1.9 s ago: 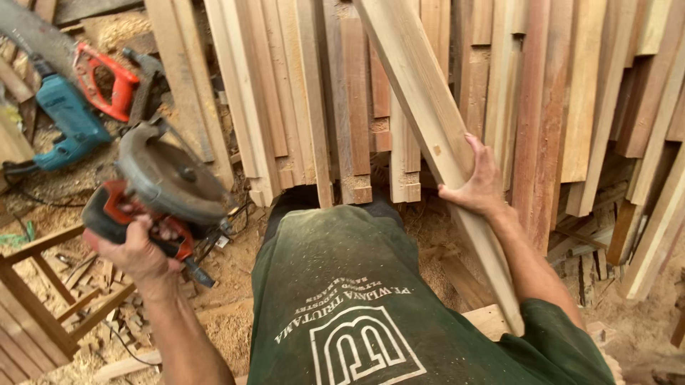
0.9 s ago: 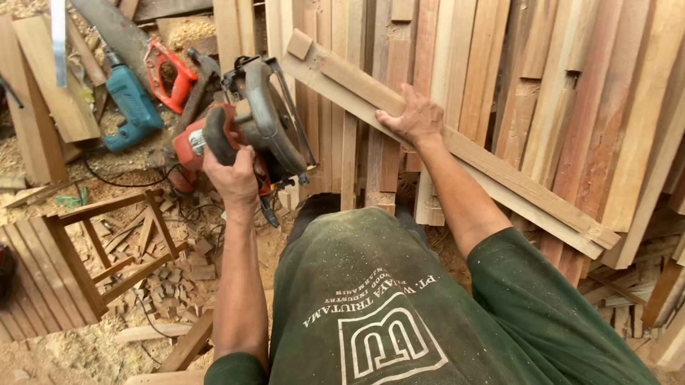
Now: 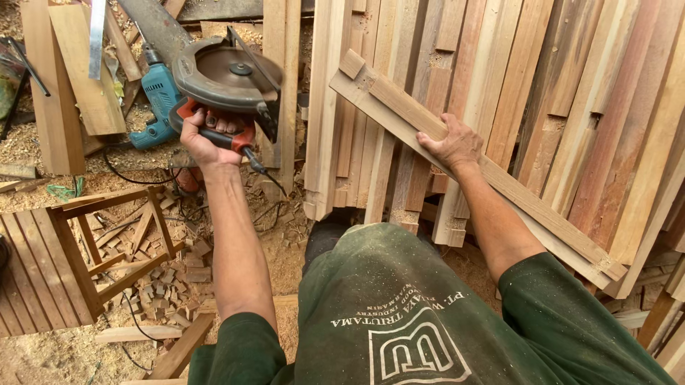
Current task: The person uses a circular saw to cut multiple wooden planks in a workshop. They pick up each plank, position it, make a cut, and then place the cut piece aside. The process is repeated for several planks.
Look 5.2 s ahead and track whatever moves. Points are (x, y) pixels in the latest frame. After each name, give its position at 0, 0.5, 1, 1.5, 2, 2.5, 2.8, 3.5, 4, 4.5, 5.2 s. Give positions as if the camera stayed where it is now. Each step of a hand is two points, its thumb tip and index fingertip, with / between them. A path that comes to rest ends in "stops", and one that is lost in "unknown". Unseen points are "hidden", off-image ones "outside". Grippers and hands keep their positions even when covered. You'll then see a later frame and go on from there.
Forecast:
circular saw: (225, 91) (214, 91) (203, 103) (179, 103) stops
short notched wooden plank: (476, 176) (471, 165) (464, 161) (458, 163) (461, 169) (312, 218) stops
long pale wooden plank: (323, 102) (323, 102) (323, 102) (323, 102) (316, 121) (295, 166) (278, 190) (229, 343) outside outside outside
left hand: (201, 113)/(204, 123) (181, 116)/(186, 100) (167, 130)/(183, 118) (263, 192)/(265, 198) (341, 192)/(299, 170) (315, 247)/(294, 214) (312, 295)/(289, 261) (344, 352)/(301, 356) outside outside outside
right hand: (420, 136)/(440, 122) (424, 139)/(445, 127) (427, 137)/(448, 127) (425, 133)/(445, 124) (424, 126)/(444, 116) (392, 141)/(397, 125) (312, 132)/(304, 138) (251, 250)/(228, 260) outside outside outside

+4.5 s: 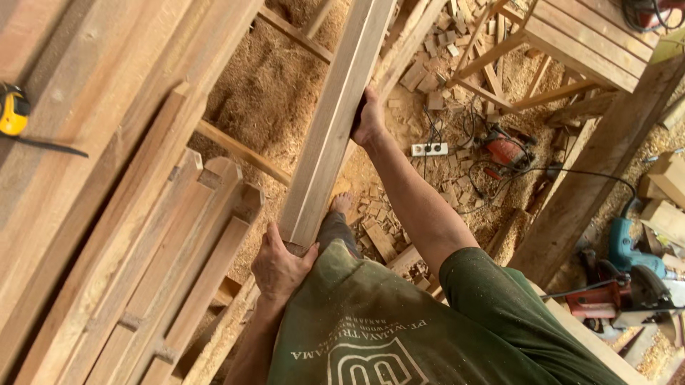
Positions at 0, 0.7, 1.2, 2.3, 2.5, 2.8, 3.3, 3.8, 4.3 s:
long pale wooden plank: (340, 112) (295, 56) (309, 45) (276, 43) (272, 54) (272, 54) hidden hidden hidden
left hand: (315, 246)/(272, 221) (273, 148)/(240, 114) (309, 108)/(283, 52) (258, 103)/(243, 67) (276, 108)/(263, 76) (343, 189)/(337, 174) (418, 234)/(418, 230) (456, 293)/(447, 290) (471, 281)/(458, 284)
right hand: (362, 84)/(341, 87) (353, 96)/(351, 103) (409, 184)/(411, 181) (430, 274)/(431, 273) (434, 267)/(434, 264) (430, 268)/(431, 264) (455, 349)/(459, 339) outside outside

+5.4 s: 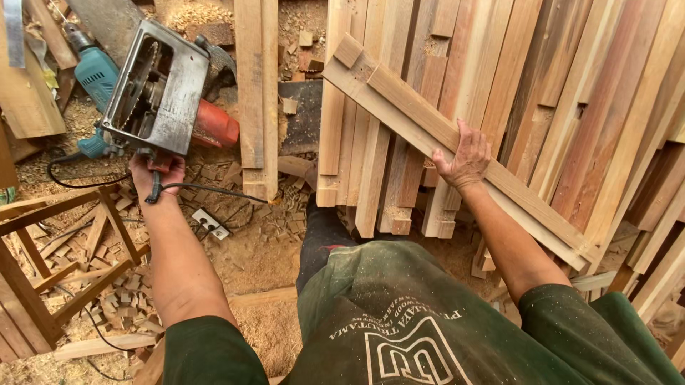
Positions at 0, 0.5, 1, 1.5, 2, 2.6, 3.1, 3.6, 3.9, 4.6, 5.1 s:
circular saw: (166, 96) (198, 72) (256, 116) (307, 125) (311, 127) (310, 124) (320, 130) (308, 105) (304, 140) (312, 139) (322, 109)
short notched wooden plank: (458, 155) (470, 161) (485, 173) (493, 177) (493, 180) (494, 181) (490, 187) (492, 184) (498, 184) (502, 152) (506, 153)
left hand: (128, 139)/(156, 139) (170, 88)/(183, 94) (257, 135)/(233, 98) (305, 145)/(289, 110) (306, 147)/(298, 123) (302, 142)/(290, 116) (300, 150)/(291, 114) (295, 113)/(286, 86) (284, 159)/(267, 120) (308, 164)/(297, 136) (315, 130)/(302, 96)
right hand: (440, 150)/(461, 120) (436, 151)/(458, 122) (429, 148)/(450, 119) (425, 147)/(445, 119) (424, 147)/(444, 119) (423, 148)/(443, 120) (422, 161)/(451, 132) (419, 164)/(448, 129) (429, 163)/(440, 126) (437, 109)/(459, 87) (434, 113)/(455, 93)

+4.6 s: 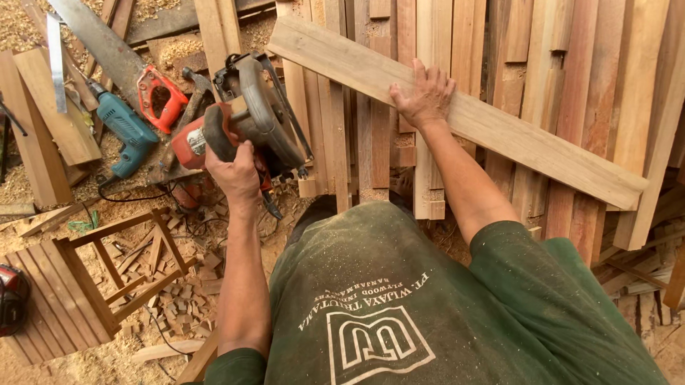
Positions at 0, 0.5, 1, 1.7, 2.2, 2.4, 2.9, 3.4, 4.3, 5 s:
circular saw: (244, 123) (259, 98) (269, 90) (260, 99) (252, 120) (240, 161) (215, 201) (193, 217) (235, 125) (253, 107)
short notched wooden plank: (455, 112) (459, 115) (458, 119) (450, 130) (462, 118) (461, 113) (544, 121) (496, 123) (438, 125) (438, 129)
left hand: (246, 145)/(231, 122) (256, 118)/(239, 90) (251, 107)/(232, 82) (242, 111)/(250, 104) (224, 136)/(210, 103) (222, 177)/(204, 153) (192, 219)/(183, 197) (173, 229)/(161, 211) (236, 143)/(220, 120) (245, 124)/(236, 110)
right hand: (396, 87)/(416, 61) (395, 91)/(415, 68) (393, 99)/(418, 71) (390, 113)/(419, 81) (396, 109)/(427, 64) (439, 126)/(449, 82) (517, 46)/(515, 5) unknown

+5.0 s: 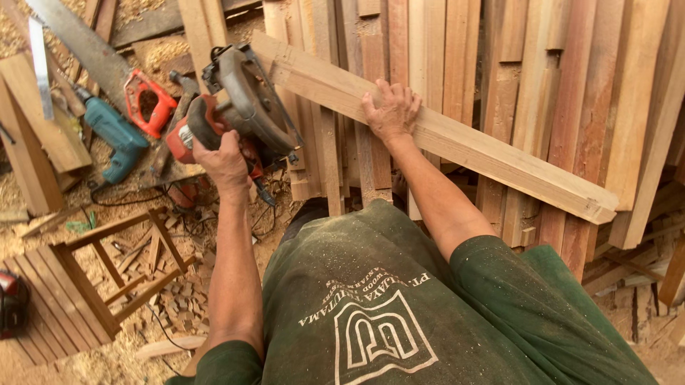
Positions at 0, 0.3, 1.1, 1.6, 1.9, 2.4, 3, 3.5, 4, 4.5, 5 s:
circular saw: (238, 112) (243, 112) (224, 87) (218, 145) (225, 153) (240, 130) (241, 120) (239, 113) (214, 137) (190, 198) (172, 223)
short notched wooden plank: (430, 128) (437, 132) (448, 136) (442, 137) (441, 122) (444, 120) (445, 122) (447, 122) (443, 122) (418, 110) (341, 128)
left hand: (229, 131)/(220, 116) (227, 135)/(205, 107) (206, 97)/(194, 81) (208, 166)/(179, 135) (218, 171)/(199, 147) (233, 148)/(222, 131) (231, 143)/(216, 125) (221, 134)/(202, 106) (196, 157)/(176, 132) (175, 218)/(160, 205) (159, 243)/(142, 231)
right hand: (369, 97)/(377, 85) (368, 104)/(381, 88) (366, 107)/(383, 81) (396, 136)/(391, 93) (377, 93)/(395, 75) (375, 93)/(394, 83) (374, 97)/(393, 84) (372, 102)/(391, 89) (377, 100)/(396, 72) (436, 130)/(426, 85) (346, 102)/(348, 71)

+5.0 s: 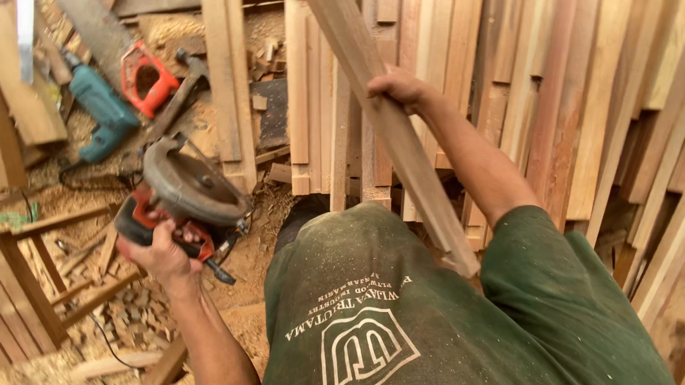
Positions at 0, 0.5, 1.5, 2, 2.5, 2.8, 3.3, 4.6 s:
circular saw: (184, 201) (188, 208) (182, 205) (179, 229) (202, 228) (223, 216) (232, 203) (239, 135)
short notched wooden plank: (385, 112) (453, 142) (580, 123) stops
wooden plank with middle notch: (524, 96) (524, 96) (535, 137) (516, 152) (524, 148) (541, 161) (534, 157) (435, 157)
left hand: (169, 221)/(152, 207) (168, 231)/(160, 218) (154, 238)/(161, 242) (156, 253)/(160, 251) (182, 255)/(182, 250) (201, 244)/(200, 239) (210, 223)/(204, 214) (235, 153)/(226, 141)
right hand: (371, 97)/(368, 70) (446, 127)/(462, 94) (501, 102)/(543, 82) (514, 101)/(524, 85) (513, 90)/(540, 63) (531, 124)/(566, 83) (503, 134)/(506, 94) (356, 112)/(367, 107)

